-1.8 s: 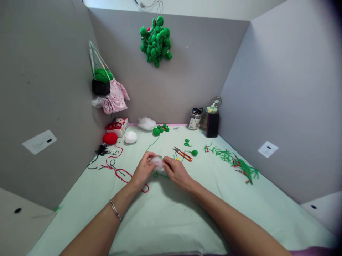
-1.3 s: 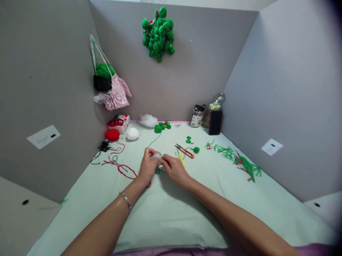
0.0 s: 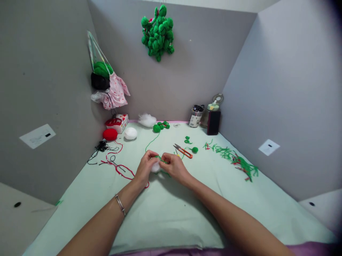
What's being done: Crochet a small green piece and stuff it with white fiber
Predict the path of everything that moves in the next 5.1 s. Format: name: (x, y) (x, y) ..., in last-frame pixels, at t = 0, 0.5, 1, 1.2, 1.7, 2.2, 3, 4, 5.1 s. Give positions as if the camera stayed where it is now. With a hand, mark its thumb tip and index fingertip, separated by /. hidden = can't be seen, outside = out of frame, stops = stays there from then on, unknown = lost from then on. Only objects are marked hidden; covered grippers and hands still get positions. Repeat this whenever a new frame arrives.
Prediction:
small green crochet piece: (159, 159) (159, 158) (160, 158) (160, 158) hidden hidden (163, 161) (155, 153) (157, 153)
small tuft of white fiber: (156, 167) (158, 167) (160, 164) (160, 164) (157, 162) (159, 159) (161, 155) (156, 161) (157, 164)
right hand: (161, 163)/(165, 165) (163, 162)/(165, 166) (163, 160)/(167, 163) (163, 159)/(166, 163) (161, 164)/(164, 166) (161, 162)/(163, 167) (162, 159)/(167, 163) (158, 162)/(158, 165) (160, 161)/(163, 164)

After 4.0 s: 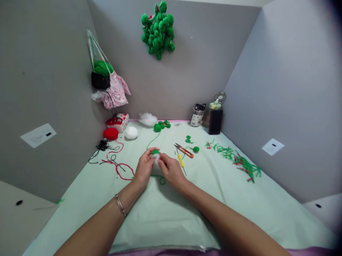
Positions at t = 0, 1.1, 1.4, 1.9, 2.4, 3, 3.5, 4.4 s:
right hand: (158, 162)/(159, 164) (161, 160)/(164, 164) (159, 159)/(162, 163) (160, 162)/(162, 165) (162, 158)/(163, 162) (157, 160)/(160, 167) (161, 155)/(164, 162) (163, 156)/(165, 162)

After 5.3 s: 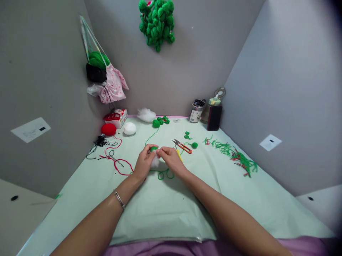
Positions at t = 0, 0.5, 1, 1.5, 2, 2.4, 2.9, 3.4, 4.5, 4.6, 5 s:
small tuft of white fiber: (156, 161) (152, 162) (156, 156) (150, 154) (152, 157) (153, 156) (157, 153) hidden (154, 157) stops
right hand: (156, 150)/(159, 159) (157, 159)/(157, 162) (159, 151)/(161, 156) (155, 159)/(155, 163) (160, 149)/(160, 152) (159, 156)/(159, 156) (161, 152)/(164, 157) (158, 158)/(161, 160) (157, 155)/(158, 158) stops

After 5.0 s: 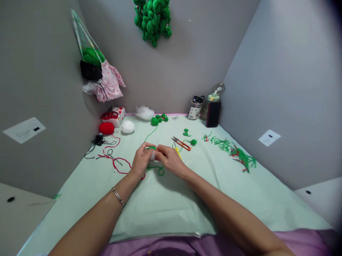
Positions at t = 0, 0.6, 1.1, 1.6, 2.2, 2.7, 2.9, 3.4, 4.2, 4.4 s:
small tuft of white fiber: (152, 156) (156, 156) (150, 154) (152, 154) (161, 149) (156, 153) (155, 152) (156, 155) (157, 151) (158, 151)
right hand: (156, 153)/(159, 158) (158, 151)/(160, 155) (154, 152)/(157, 157) (157, 155)/(158, 152) (160, 149)/(164, 153) (159, 154)/(161, 157) (154, 151)/(158, 157) (156, 151)/(160, 156) stops

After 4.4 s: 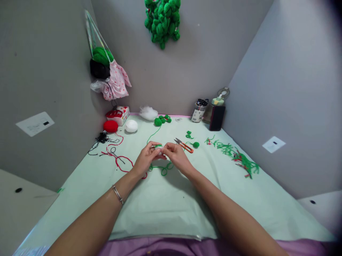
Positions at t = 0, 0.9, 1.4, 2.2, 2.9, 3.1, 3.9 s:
right hand: (161, 149)/(164, 155) (161, 149)/(165, 155) (157, 156)/(158, 159) (160, 150)/(162, 156) (160, 151)/(162, 156) (161, 149)/(163, 155) (159, 147)/(163, 156)

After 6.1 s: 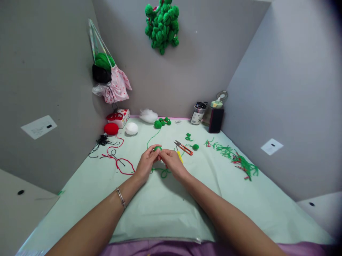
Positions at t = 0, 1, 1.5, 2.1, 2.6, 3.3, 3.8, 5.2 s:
small green crochet piece: (158, 149) (146, 145) (148, 146) (151, 147) (154, 149) stops
yellow crochet hook: (180, 156) (178, 151) (172, 153) (171, 163) (174, 162) (172, 165) (174, 165) (165, 166)
left hand: (160, 149)/(161, 146) (149, 142)/(150, 140) (152, 145)/(152, 143) (157, 147)/(157, 144) (159, 150)/(159, 148) (157, 148)/(158, 146) (156, 147)/(155, 144) (158, 148)/(159, 147)
right hand: (159, 151)/(160, 160) (175, 151)/(175, 149) (168, 149)/(165, 152) (161, 156)/(153, 156) (161, 154)/(157, 156) (158, 157)/(153, 161) (160, 156)/(154, 159) (157, 159)/(156, 162)

